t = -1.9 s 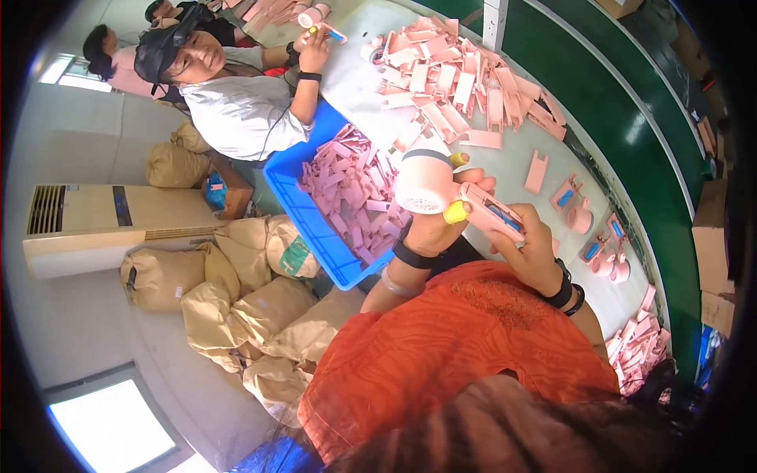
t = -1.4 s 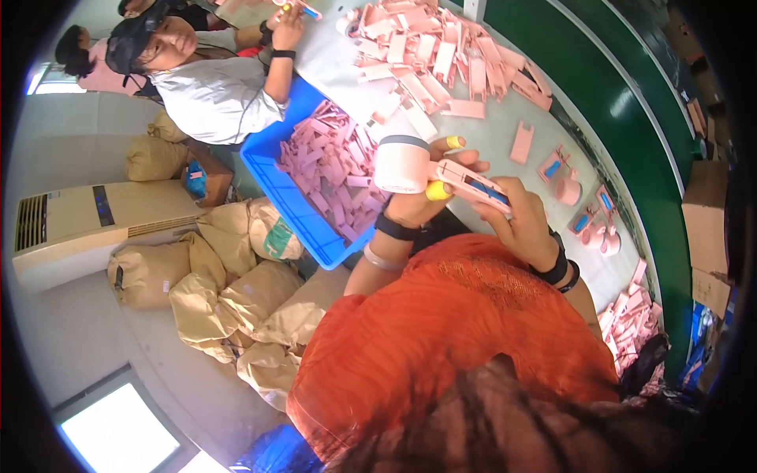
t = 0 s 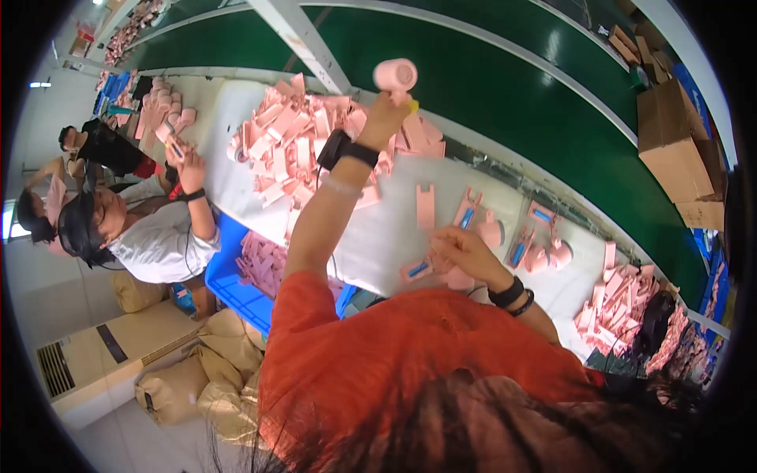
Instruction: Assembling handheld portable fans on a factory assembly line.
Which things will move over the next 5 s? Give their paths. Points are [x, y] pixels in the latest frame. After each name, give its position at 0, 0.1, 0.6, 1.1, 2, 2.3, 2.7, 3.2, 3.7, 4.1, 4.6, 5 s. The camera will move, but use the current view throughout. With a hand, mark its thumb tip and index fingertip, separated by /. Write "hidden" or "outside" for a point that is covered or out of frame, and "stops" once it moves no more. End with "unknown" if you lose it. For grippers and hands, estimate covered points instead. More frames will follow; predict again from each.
assembled pink handheld fan: [396, 88] [424, 68] [365, 122] [230, 180] [242, 202] hidden hidden hidden hidden hidden hidden hidden
round pink fan head: [458, 279] [458, 279] [458, 279] [458, 279] [461, 274] [473, 276] [456, 305] [454, 296] [440, 282] [434, 286] [427, 267] [376, 254]
pink fan handle with blue battery: [416, 271] [416, 271] [416, 271] [416, 271] [434, 259] [428, 276] [420, 301] [415, 305] [414, 331] [414, 327] [413, 319] [405, 306]
left hand: [417, 114]/[416, 110] [430, 80]/[426, 77] [368, 142]/[365, 132] [244, 187]/[241, 187] [432, 262]/[430, 248] [433, 279]/[438, 257] [433, 297]/[438, 277] [423, 304]/[424, 276] [416, 298]/[427, 285] [412, 289]/[432, 288] [428, 258]/[435, 243] [384, 240]/[389, 227]
right hand: [439, 244]/[433, 243] [457, 241]/[450, 236] [468, 224]/[463, 222] [456, 234]/[452, 232] [462, 283]/[464, 252] [468, 276]/[472, 245] [483, 274]/[452, 267] [454, 277]/[450, 260] [404, 251]/[436, 252] [383, 262]/[435, 263] [390, 245]/[427, 252] [434, 278]/[422, 266]

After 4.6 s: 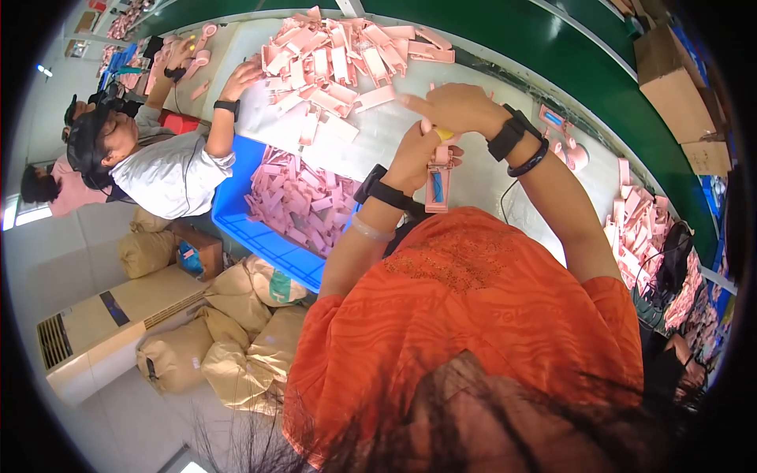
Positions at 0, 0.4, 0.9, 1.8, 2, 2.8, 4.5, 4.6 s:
round pink fan head: [446, 128] [396, 110] [385, 114] [339, 140] [342, 135] [354, 130] [316, 134] [316, 133]
pink fan handle with blue battery: [438, 184] [430, 160] [425, 155] [389, 172] [387, 167] [387, 161] [381, 138] [382, 137]
pink plastic handle cover: [438, 101] [438, 101] [438, 101] [441, 102] [438, 109] [399, 156] [387, 147] [387, 147]
left hand: [446, 126]/[450, 122] [401, 105]/[404, 100] [392, 109]/[390, 99] [340, 136]/[352, 124] [340, 133]/[348, 123] [362, 124]/[359, 119] [350, 134]/[325, 111] [349, 134]/[326, 111]
right hand: [406, 113]/[443, 132] [455, 135]/[440, 135] [440, 164]/[427, 131] [437, 105]/[451, 92] [433, 110]/[446, 99] [405, 175]/[397, 141] [396, 161]/[394, 151] [397, 159]/[394, 151]

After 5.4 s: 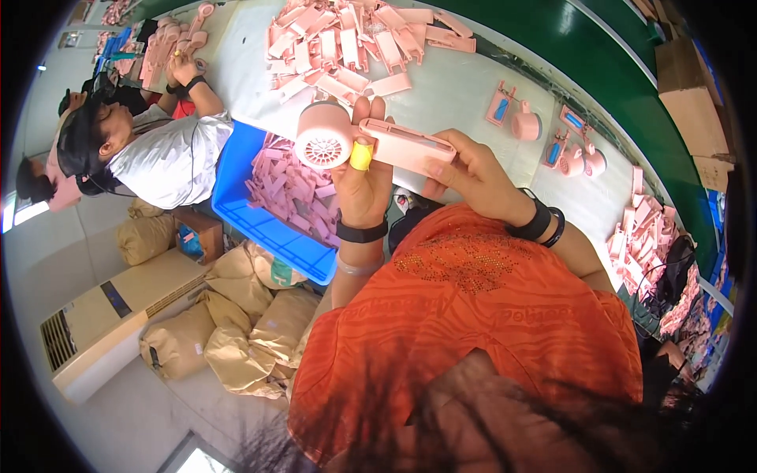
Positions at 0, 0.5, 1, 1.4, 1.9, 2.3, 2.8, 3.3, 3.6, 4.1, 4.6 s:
round pink fan head: [324, 136] [331, 139] [328, 156] [330, 147] [360, 117] [408, 95] [419, 85] [423, 82] [413, 82] [411, 83] [418, 75]
pink fan handle with blue battery: [409, 135] [418, 138] [414, 145] [408, 137] [425, 142] [445, 150] [449, 148] [449, 148] [446, 142] [450, 142] [463, 135]
pink plastic handle cover: [407, 151] [417, 153] [411, 159] [407, 151] [429, 141] [450, 152] [456, 148] [461, 139] [457, 141] [460, 141] [472, 131]
left hand: [366, 137]/[352, 115] [382, 141]/[357, 101] [380, 151]/[361, 113] [368, 145]/[367, 113] [421, 131]/[397, 101] [448, 134]/[436, 111] [459, 136]/[454, 110] [475, 144]/[458, 100] [463, 131]/[450, 99] [470, 132]/[447, 99] [428, 99]/[455, 95]
right hand: [431, 167]/[423, 153] [438, 166]/[426, 146] [432, 170]/[427, 154] [428, 161]/[430, 156] [445, 156]/[433, 159] [453, 180]/[439, 180] [453, 181]/[441, 177] [474, 173]/[450, 171] [471, 152]/[449, 173] [476, 144]/[452, 173] [482, 133]/[464, 169]

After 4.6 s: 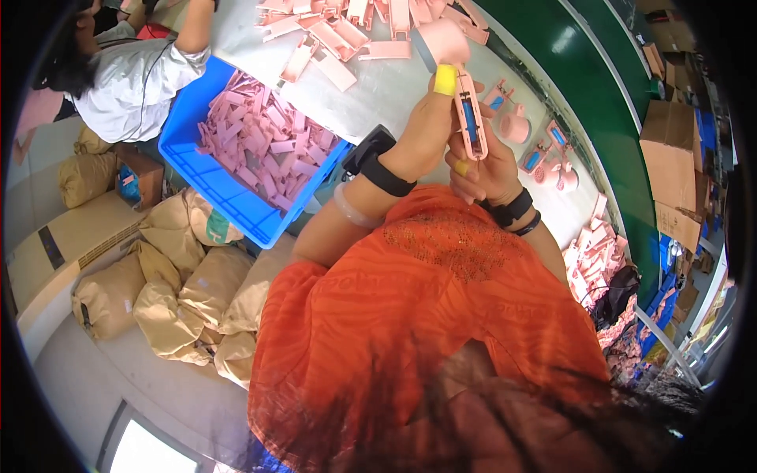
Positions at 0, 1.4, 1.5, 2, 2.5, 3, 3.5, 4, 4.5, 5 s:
round pink fan head: [441, 45] [418, 52] [419, 52] [419, 55] [406, 48] [408, 45] [423, 46] [432, 46] stops
pink fan handle with blue battery: [468, 118] [456, 115] [457, 114] [452, 122] [444, 113] [448, 110] [457, 120] [457, 119] [456, 120] [461, 139]
pink plastic handle cover: [479, 117] [467, 113] [467, 112] [463, 119] [454, 112] [458, 109] [464, 116] [467, 114] [467, 114] [494, 105]
left hand: [448, 72]/[469, 78] [434, 72]/[451, 75] [434, 72]/[451, 75] [429, 78]/[450, 81] [418, 74]/[437, 73] [429, 73]/[438, 67] [442, 77]/[448, 72] [447, 89]/[458, 72] [448, 87]/[460, 70] [443, 85]/[465, 73]
right hand: [487, 122]/[461, 152] [456, 150]/[484, 146] [458, 149]/[482, 146] [459, 152]/[478, 147] [451, 150]/[475, 142] [474, 132]/[457, 127] [468, 139]/[462, 138] [459, 147]/[463, 133] [461, 150]/[470, 132] [483, 137]/[486, 124]

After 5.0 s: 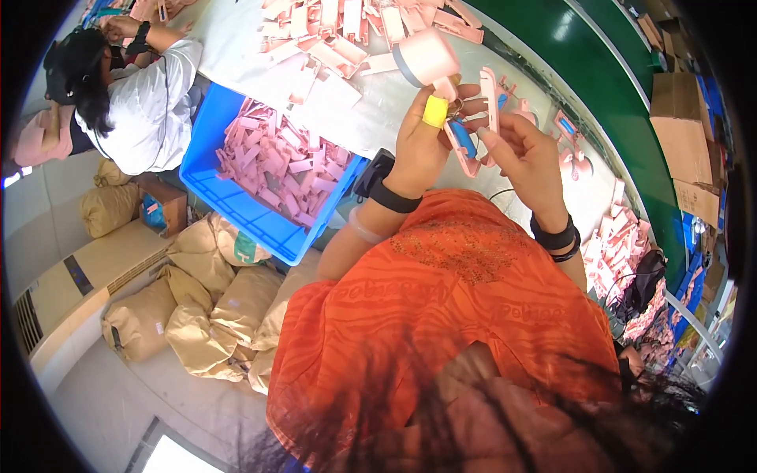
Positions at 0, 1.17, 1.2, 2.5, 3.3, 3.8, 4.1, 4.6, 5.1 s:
round pink fan head: [426, 58] [442, 59] [442, 58] [448, 62] [454, 84] [479, 85] [475, 91] [458, 85] [454, 78]
pink fan handle with blue battery: [462, 142] [463, 153] [464, 154] [455, 156] [454, 161] [461, 166] [458, 166] [455, 161] [442, 149]
pink plastic handle cover: [491, 104] [499, 149] [501, 149] [526, 78] [476, 68] [500, 52] [483, 57] [470, 53] [471, 49]
left hand: [436, 92]/[457, 77] [437, 98]/[472, 83] [437, 98]/[473, 83] [429, 96]/[475, 90] [432, 100]/[485, 103] [457, 109]/[493, 116] [452, 103]/[485, 109] [442, 91]/[475, 99] [444, 74]/[465, 80]
right hand: [483, 137]/[486, 123] [478, 182]/[481, 128] [477, 181]/[481, 127] [528, 91]/[508, 77] [484, 83]/[458, 83] [492, 76]/[475, 73] [479, 87]/[471, 85] [460, 89]/[475, 95] [455, 78]/[445, 73]

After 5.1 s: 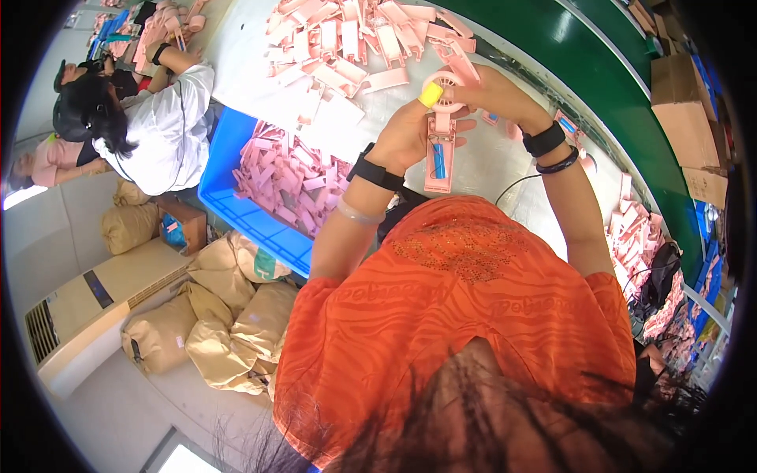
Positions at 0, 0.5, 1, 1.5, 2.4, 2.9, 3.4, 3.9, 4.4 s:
round pink fan head: [445, 91] [406, 78] [396, 87] [398, 83] [396, 82] [397, 83] [386, 80] [392, 81] [394, 81]
pink fan handle with blue battery: [440, 160] [435, 137] [436, 142] [429, 117] [438, 135] [437, 136] [435, 130] [428, 123] [429, 124]
pink plastic handle cover: [458, 61] [474, 110] [451, 118] [429, 130] [462, 97] [459, 97] [479, 104] [439, 115] [443, 117]
left hand: [435, 87]/[457, 91] [410, 83]/[416, 74] [403, 91]/[409, 82] [408, 91]/[408, 85] [405, 89]/[404, 72] [404, 91]/[405, 72] [394, 85]/[397, 70] [404, 84]/[402, 76] [405, 86]/[405, 74]
right hand: [443, 91]/[436, 86] [463, 115]/[452, 112] [438, 138]/[439, 120] [435, 134]/[436, 127] [445, 121]/[449, 126] [439, 116]/[447, 129] [476, 96]/[466, 108] [435, 130]/[449, 110] [436, 133]/[452, 109]

